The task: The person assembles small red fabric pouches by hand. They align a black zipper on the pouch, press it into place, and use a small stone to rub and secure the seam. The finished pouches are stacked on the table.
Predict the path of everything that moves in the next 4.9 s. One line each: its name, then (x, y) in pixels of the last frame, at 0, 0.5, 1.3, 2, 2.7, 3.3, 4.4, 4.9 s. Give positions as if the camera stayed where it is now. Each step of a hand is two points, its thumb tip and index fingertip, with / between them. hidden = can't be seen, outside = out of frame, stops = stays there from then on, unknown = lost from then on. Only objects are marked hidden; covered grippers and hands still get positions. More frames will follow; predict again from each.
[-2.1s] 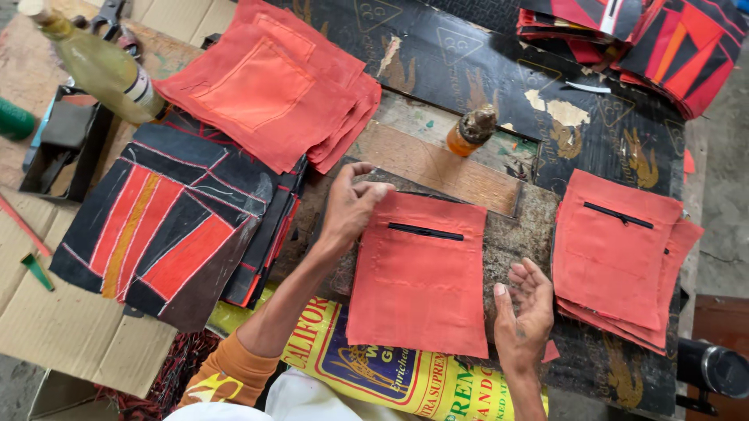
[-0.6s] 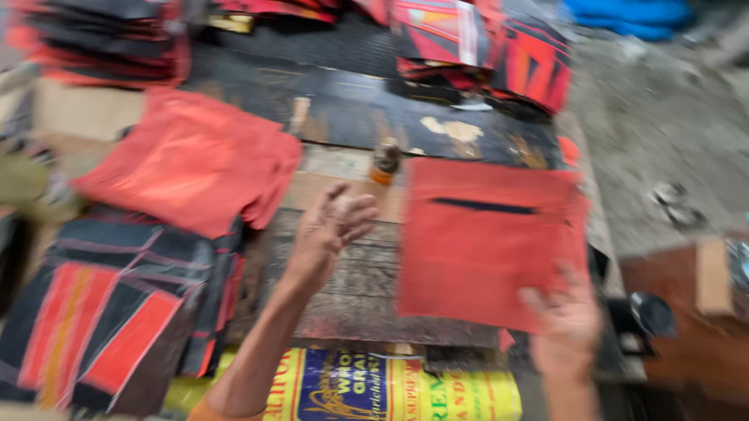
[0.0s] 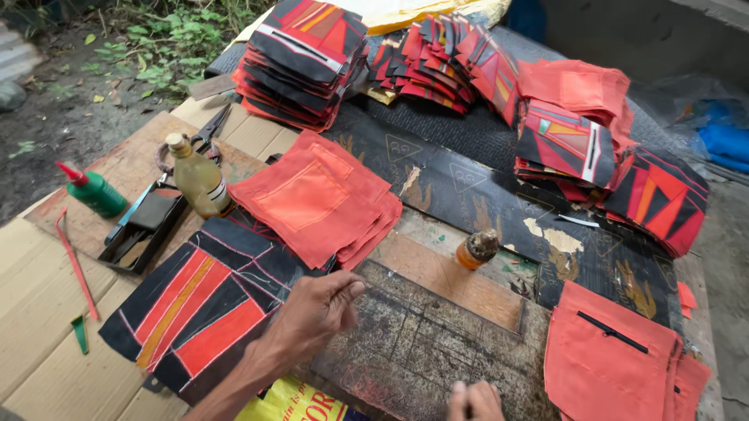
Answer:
red fabric pouch with black zipper: (609, 360) (609, 360) (609, 360) (609, 360) (670, 344) (646, 330) hidden hidden
stack of red pouches with patchwork backs: (686, 384) (686, 384) (686, 384) (686, 384) (746, 327) (695, 314) (674, 175) (663, 209)
small jar of amber glue: (470, 255) (470, 255) (447, 354) (459, 361) stops
glue-crusted jar lid: (482, 243) (482, 243) (459, 344) (465, 353) stops
left hand: (356, 296)/(355, 297) (306, 275)/(306, 257) (482, 377)/(480, 329) (586, 269)/(589, 237) (660, 298)/(669, 234) (632, 286)/(629, 263) (563, 245)/(570, 216) (492, 289)/(507, 276)
right hand: (457, 381)/(471, 377) (486, 295)/(524, 278) outside outside (683, 379)/(730, 380) (661, 360)/(679, 353) (641, 209)/(651, 172) (550, 374)/(526, 348)

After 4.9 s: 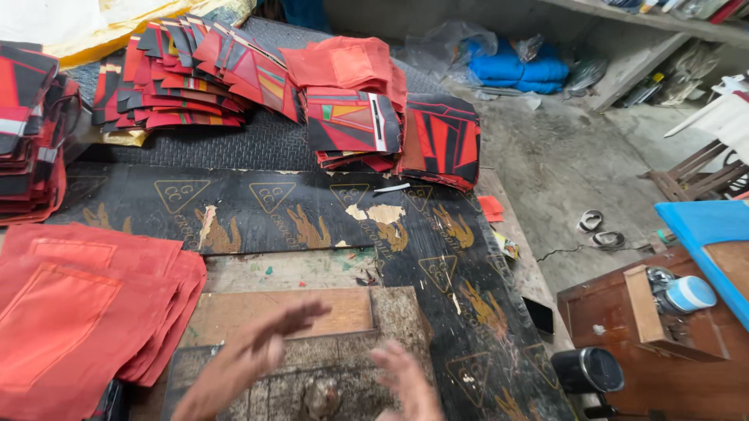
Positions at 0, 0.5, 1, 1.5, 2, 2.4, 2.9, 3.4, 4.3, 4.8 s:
small jar of amber glue: (324, 405) outside outside (473, 385) (446, 389) (455, 366) stops
glue-crusted jar lid: (323, 394) (330, 408) outside (246, 400) outside outside (476, 407) (543, 394) stops
black and red patchwork panel with mustard stripe: outside outside outside outside outside outside outside outside (353, 411) (357, 413)
left hand: (289, 342)/(318, 303) outside/(344, 401) outside (261, 395)/(244, 348) outside/(293, 410) outside outside outside (321, 408)/(314, 361) (326, 405)/(318, 358)
right hand: (409, 358)/(387, 338) outside/(327, 388) outside/(375, 405) (435, 388)/(475, 350) outside/(454, 395) outside/(417, 375) unknown

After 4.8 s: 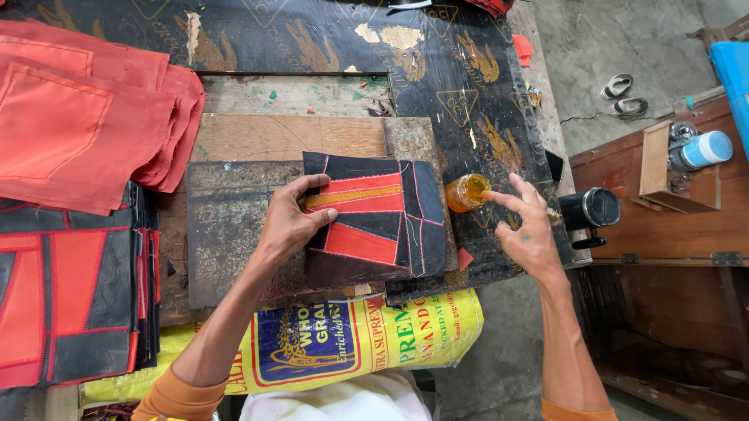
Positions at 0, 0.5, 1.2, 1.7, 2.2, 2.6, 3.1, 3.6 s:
black and red patchwork panel with mustard stripe: (374, 216) (379, 224) (366, 233) (361, 234) (362, 233) (364, 232) (376, 226) (374, 232)
left hand: (344, 208)/(334, 168) (343, 227)/(339, 178) (335, 221)/(334, 178) (335, 221)/(333, 174) (337, 219)/(333, 174) (338, 221)/(335, 175) (377, 206)/(370, 158) (370, 188)/(376, 156)
right hand: (502, 226)/(484, 193) (435, 327)/(445, 270) (399, 338)/(418, 269) (341, 366)/(324, 294) (405, 323)/(424, 259) (347, 335)/(329, 273) (450, 306)/(459, 253) (507, 220)/(484, 189)

